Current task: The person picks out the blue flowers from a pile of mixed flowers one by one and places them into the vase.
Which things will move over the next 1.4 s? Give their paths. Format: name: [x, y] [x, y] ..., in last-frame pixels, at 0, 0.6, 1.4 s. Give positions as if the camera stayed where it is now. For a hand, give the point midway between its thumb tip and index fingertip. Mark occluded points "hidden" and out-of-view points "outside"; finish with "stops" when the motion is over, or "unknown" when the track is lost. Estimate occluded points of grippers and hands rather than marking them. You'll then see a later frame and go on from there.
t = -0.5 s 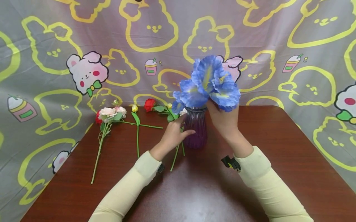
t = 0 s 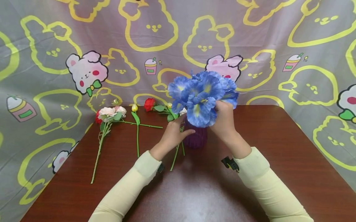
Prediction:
blue iris flower: [203, 97] [194, 102] [194, 102]

